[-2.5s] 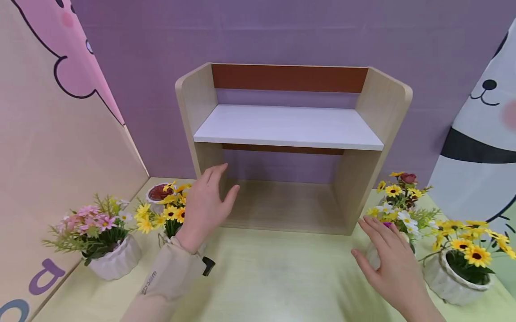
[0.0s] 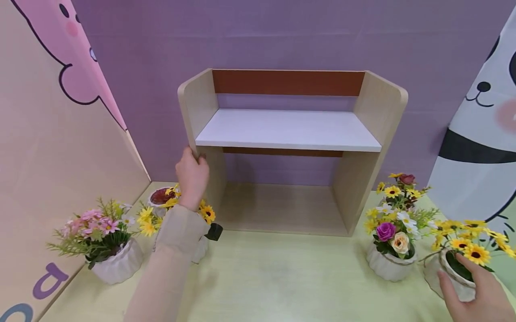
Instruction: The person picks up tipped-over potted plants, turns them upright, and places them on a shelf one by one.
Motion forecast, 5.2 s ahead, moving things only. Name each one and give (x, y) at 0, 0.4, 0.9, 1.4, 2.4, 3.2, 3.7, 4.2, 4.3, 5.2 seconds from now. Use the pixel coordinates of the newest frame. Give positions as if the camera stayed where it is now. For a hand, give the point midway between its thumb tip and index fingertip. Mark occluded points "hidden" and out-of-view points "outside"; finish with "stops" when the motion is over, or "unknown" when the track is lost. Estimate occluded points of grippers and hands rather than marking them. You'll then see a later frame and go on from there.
white pot of yellow sunflowers: (461, 268) (461, 268) (461, 268) (461, 267) (462, 267) (461, 267) (461, 267) (462, 268) (463, 268) (469, 256)
right hand: (437, 258) (447, 264) (462, 271) (465, 270) (458, 265) (456, 269) (456, 271) unknown

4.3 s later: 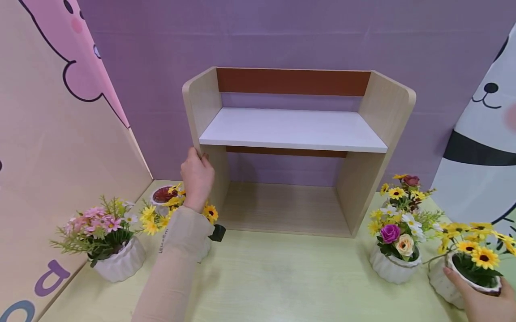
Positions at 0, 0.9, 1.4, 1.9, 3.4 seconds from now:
white pot of yellow sunflowers: (468, 271) (474, 259) (480, 249) (479, 233) (434, 195)
right hand: (465, 275) (480, 263) (489, 251) (484, 232) (432, 192)

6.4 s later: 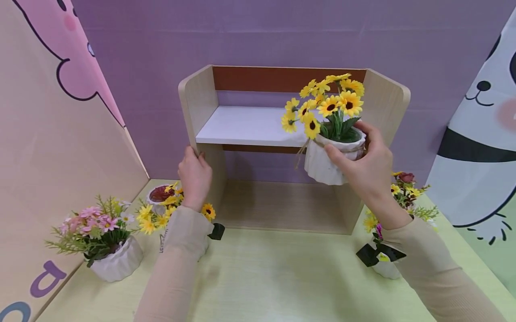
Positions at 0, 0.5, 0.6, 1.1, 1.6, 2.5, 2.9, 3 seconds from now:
white pot of yellow sunflowers: (332, 136) (321, 125) (319, 122) (309, 114) (299, 110) (285, 105) (278, 102) (279, 102)
right hand: (332, 135) (322, 124) (319, 122) (308, 115) (296, 112) (284, 105) (276, 102) (276, 102)

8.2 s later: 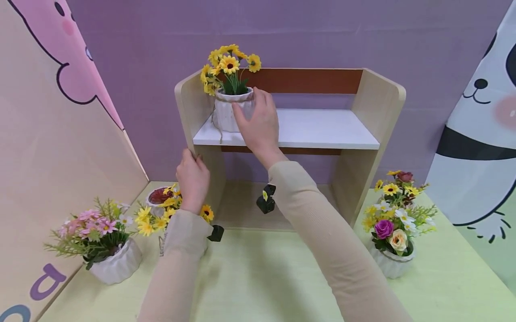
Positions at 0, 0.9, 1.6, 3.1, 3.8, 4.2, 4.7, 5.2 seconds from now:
right hand: (237, 98) (245, 111) (261, 134) (293, 177) (321, 187) (334, 194) (348, 200) (361, 208)

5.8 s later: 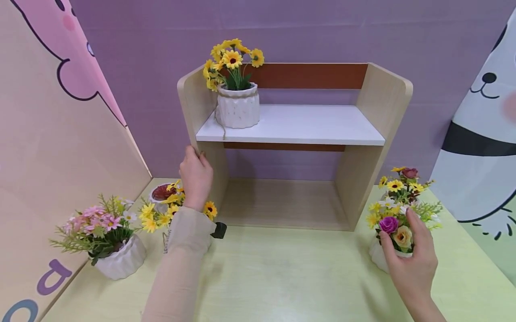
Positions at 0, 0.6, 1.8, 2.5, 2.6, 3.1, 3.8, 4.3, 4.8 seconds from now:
white pot with purple and cream roses: (396, 235) (396, 235) (396, 237) (395, 236) (396, 236) (397, 237) (396, 237) (399, 234) (398, 219)
right hand: (382, 218) (395, 229) (393, 242) (391, 240) (392, 240) (394, 240) (393, 240) (396, 236) (393, 223)

